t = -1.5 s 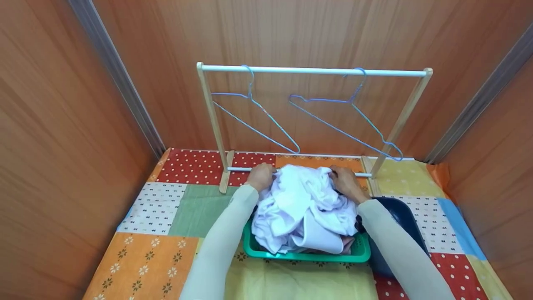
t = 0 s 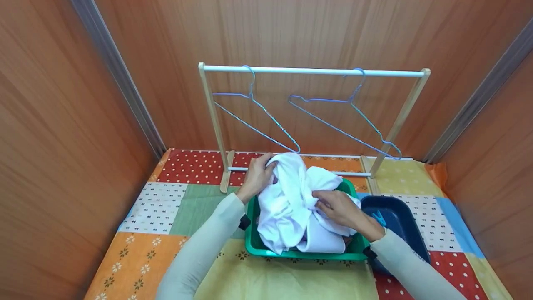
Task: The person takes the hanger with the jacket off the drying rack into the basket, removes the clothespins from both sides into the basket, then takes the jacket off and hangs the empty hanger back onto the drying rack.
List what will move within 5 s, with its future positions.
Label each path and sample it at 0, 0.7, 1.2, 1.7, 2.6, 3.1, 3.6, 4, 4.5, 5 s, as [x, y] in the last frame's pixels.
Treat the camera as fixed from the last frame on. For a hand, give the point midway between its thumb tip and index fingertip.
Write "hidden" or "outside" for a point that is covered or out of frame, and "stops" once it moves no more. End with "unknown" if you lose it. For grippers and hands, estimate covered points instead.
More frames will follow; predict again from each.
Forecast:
white jacket: [300, 206] [304, 211] [308, 211] [306, 213] [305, 215] [304, 215] [304, 215] [307, 212] [309, 214] [305, 216]
left hand: [275, 161] [291, 182] [294, 226] [294, 216] [290, 188] [289, 185] [290, 200] [290, 236] [289, 239] [288, 216]
right hand: [309, 200] [303, 218] [307, 228] [307, 220] [296, 183] [298, 185] [304, 198] [309, 231] unknown

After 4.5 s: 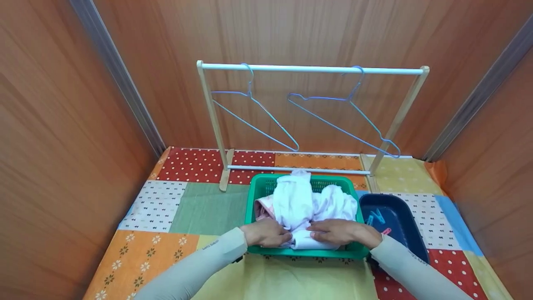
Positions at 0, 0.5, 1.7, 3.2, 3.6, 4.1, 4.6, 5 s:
left hand: [288, 237] [286, 213] [286, 194] [291, 225] [293, 233] [292, 233] [293, 237] [295, 242]

